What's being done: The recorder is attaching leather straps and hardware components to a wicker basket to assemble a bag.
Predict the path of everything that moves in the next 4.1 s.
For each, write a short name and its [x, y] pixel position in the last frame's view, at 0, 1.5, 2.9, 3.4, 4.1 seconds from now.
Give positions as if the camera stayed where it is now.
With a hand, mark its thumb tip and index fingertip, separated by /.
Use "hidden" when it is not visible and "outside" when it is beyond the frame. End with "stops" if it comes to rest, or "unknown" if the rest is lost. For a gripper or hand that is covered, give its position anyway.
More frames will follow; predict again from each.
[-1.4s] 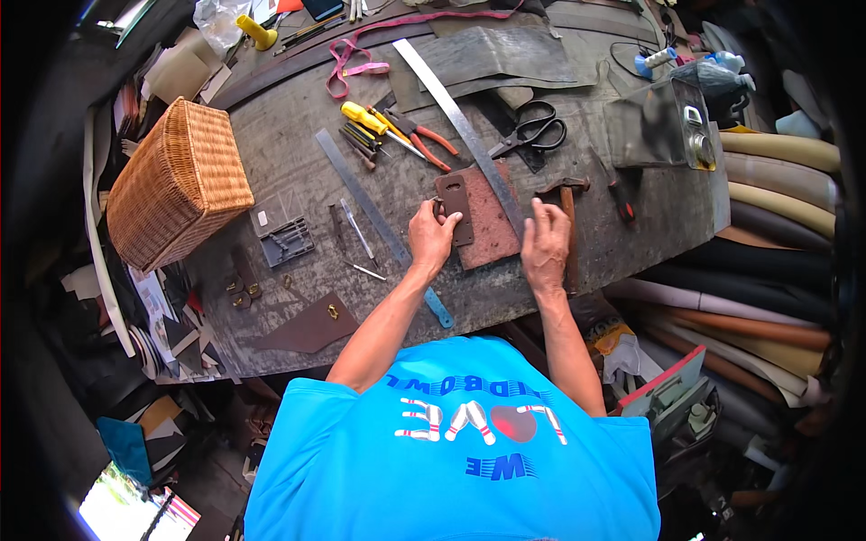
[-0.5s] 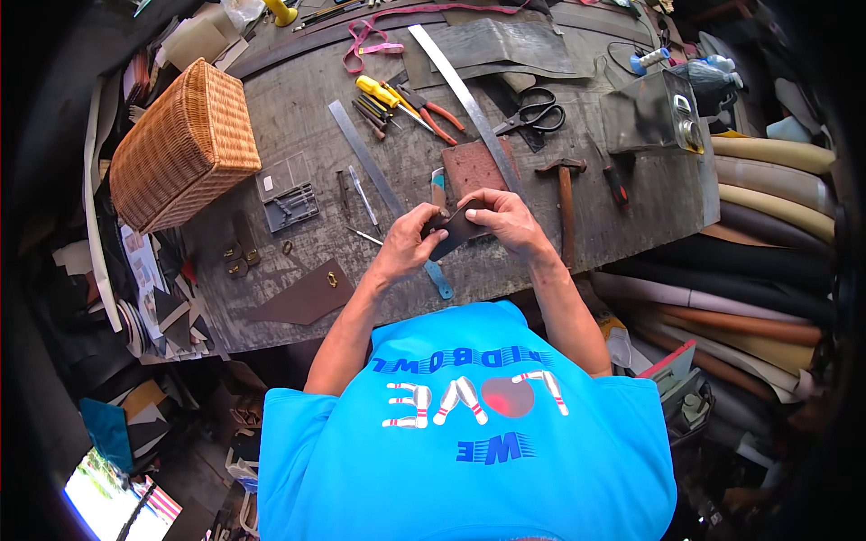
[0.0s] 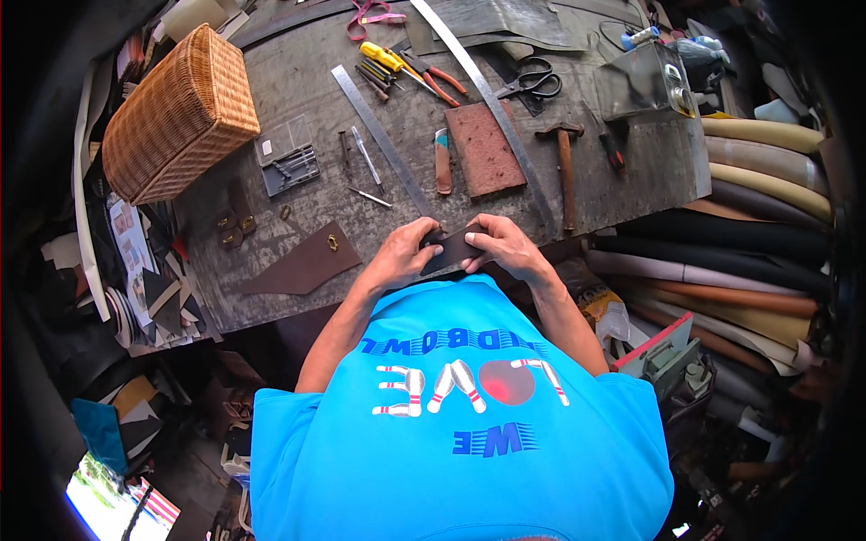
slotted brown leather strap: [455, 249] [425, 249] [389, 239] [394, 241] [382, 238]
thick metal hole punch: [433, 237] [400, 239] [301, 230] [301, 224] [293, 231]
left hand: [438, 249]/[438, 234] [417, 246]/[411, 243] [307, 234]/[306, 224] [309, 230]/[302, 215] [344, 247]/[335, 230]
right hand: [466, 239]/[464, 241] [452, 241]/[449, 238] [379, 257]/[392, 225] [394, 254]/[395, 224] [393, 254]/[387, 226]

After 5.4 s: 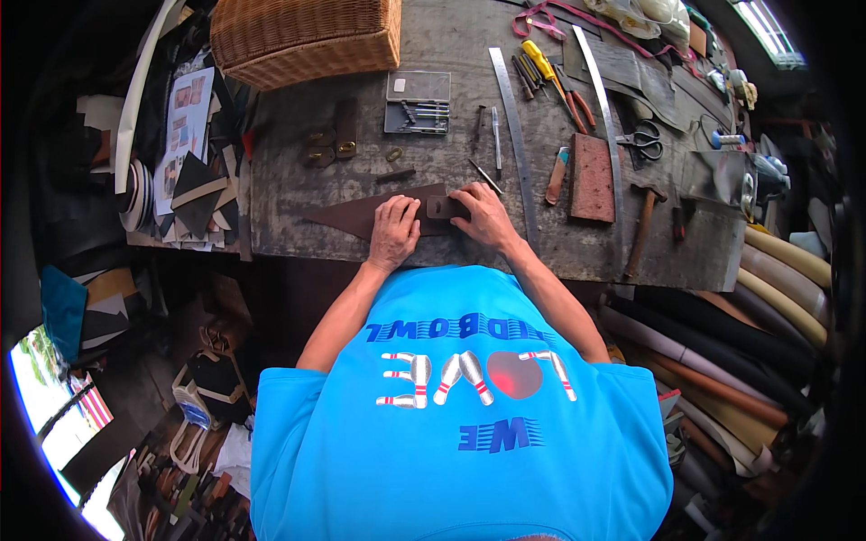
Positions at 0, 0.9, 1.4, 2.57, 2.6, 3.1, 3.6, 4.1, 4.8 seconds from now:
left hand: [417, 223]/[419, 202] [417, 224]/[426, 203] [417, 225]/[425, 203] [418, 230]/[431, 212] stops

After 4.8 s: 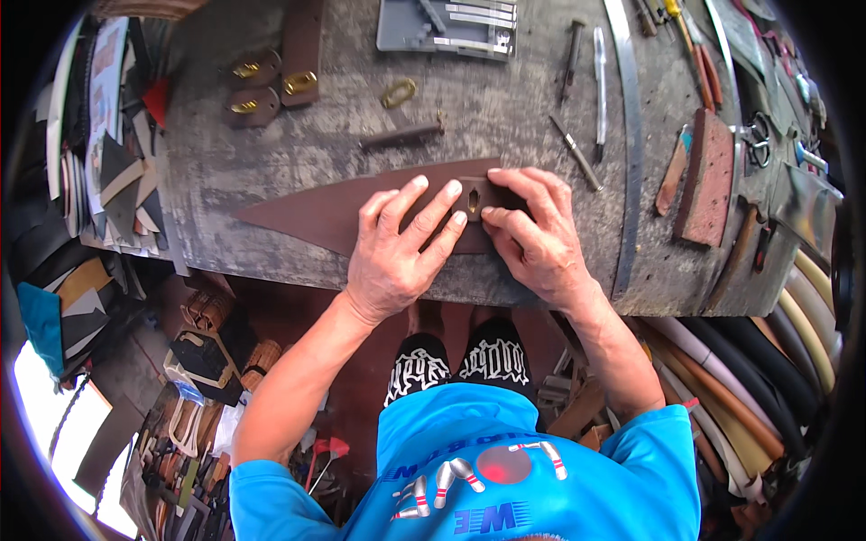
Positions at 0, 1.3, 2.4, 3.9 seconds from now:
slotted brown leather strap: [490, 197] [704, 169] stops
wooden-handled hammer: [739, 243] [739, 243] [739, 243] [768, 237]
thin dark metal punch: [570, 61] [570, 61] [703, 113] [718, 131]
left hand: [434, 240]/[459, 216] [506, 66]/[499, 33] [684, 107]/[686, 102] [704, 138]/[713, 132]
right hand: [500, 231]/[495, 214] [707, 162]/[701, 156] [712, 184]/[716, 183] [756, 252]/[762, 228]

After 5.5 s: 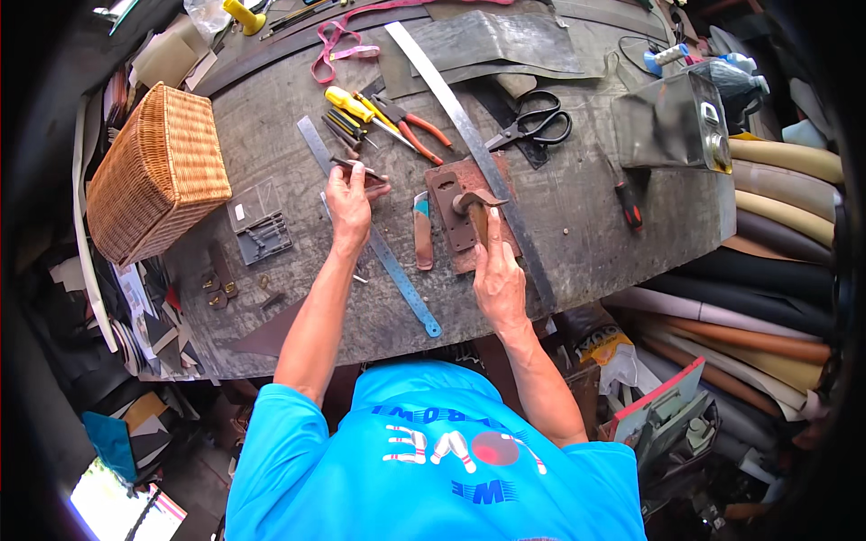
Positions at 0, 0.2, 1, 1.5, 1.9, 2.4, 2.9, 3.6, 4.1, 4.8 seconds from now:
slotted brown leather strap: [455, 216] [455, 216] [455, 216] [454, 208] [443, 215] [343, 337] [317, 330] [316, 317] stops
wooden-handled hammer: [480, 227] [521, 226] [571, 232] stops
thin dark metal punch: [359, 169] [367, 159] [379, 170] [376, 165] [386, 180] stops
left hand: [359, 162]/[363, 165] [375, 172]/[365, 167] [393, 181]/[381, 177] [390, 176]/[378, 173] [392, 176]/[376, 170] [336, 335]/[341, 326] [327, 339]/[304, 317] [326, 324]/[300, 304] [328, 325]/[315, 311] [330, 328]/[314, 314]
right hand: [480, 249]/[499, 208] [518, 244]/[542, 208] [487, 230]/[504, 203] [461, 217]/[465, 200] [455, 218]/[454, 203] [373, 344]/[355, 333] [349, 335]/[330, 317] [347, 318]/[328, 302] [346, 319]/[327, 304] [349, 329]/[332, 316]

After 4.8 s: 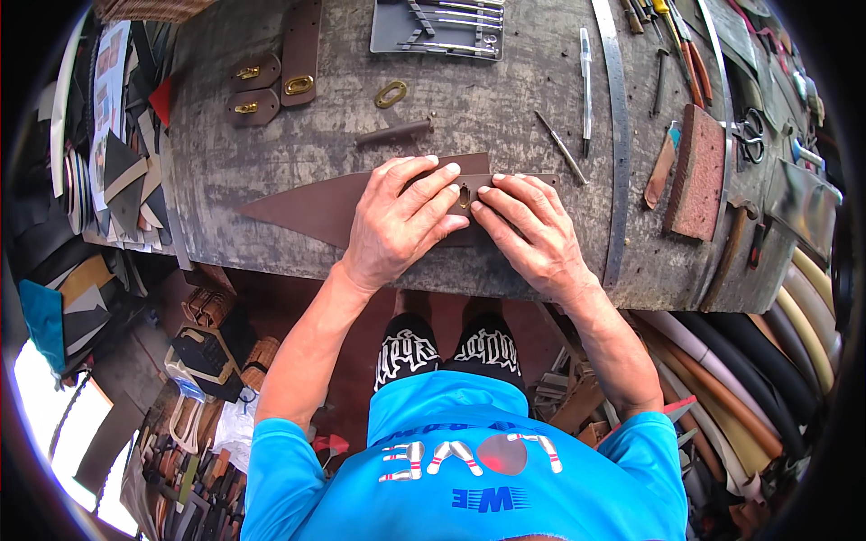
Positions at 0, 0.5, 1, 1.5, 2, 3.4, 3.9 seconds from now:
left hand: [460, 225]/[456, 190] [464, 227]/[461, 190] [463, 225]/[459, 169] [465, 225]/[456, 172] [462, 224]/[456, 169] [461, 224]/[454, 198] [457, 219]/[456, 197]
right hand: [498, 238]/[486, 207] [500, 239]/[485, 210] [499, 227]/[491, 203] [496, 223]/[491, 196] [495, 221]/[490, 196] [495, 227]/[483, 197] [498, 219]/[485, 195]

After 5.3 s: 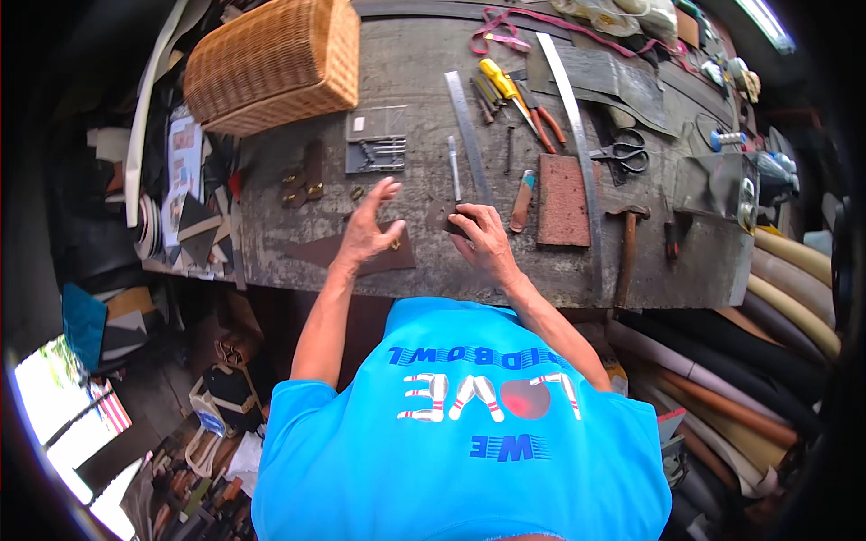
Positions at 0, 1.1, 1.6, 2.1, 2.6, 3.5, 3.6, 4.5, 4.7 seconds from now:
slotted brown leather strap: [447, 218] [553, 207] [548, 204] [554, 204] [558, 213] stops
wooden-handled hammer: [628, 246] [628, 246] [628, 246] [628, 246] [625, 233] [626, 239] [625, 236] [638, 224] [608, 212]
thin dark metal punch: [510, 149] [510, 149] [503, 136] [551, 162] [558, 171] [561, 174] [561, 174] [565, 182] [567, 183]
left hand: [403, 223]/[392, 177] [327, 193]/[329, 188] [505, 150]/[494, 134] [546, 175]/[546, 171] [554, 184]/[554, 180] [555, 183]/[557, 178] [554, 183]/[556, 178] [556, 190]/[563, 182] [559, 193]/[567, 185]
right hand: [458, 242]/[452, 218] [556, 205]/[564, 194] [545, 206]/[559, 192] [547, 209]/[560, 200] [605, 226]/[614, 217] [629, 228]/[626, 217] [618, 227]/[620, 212] [618, 234]/[643, 202] [592, 221]/[614, 193]

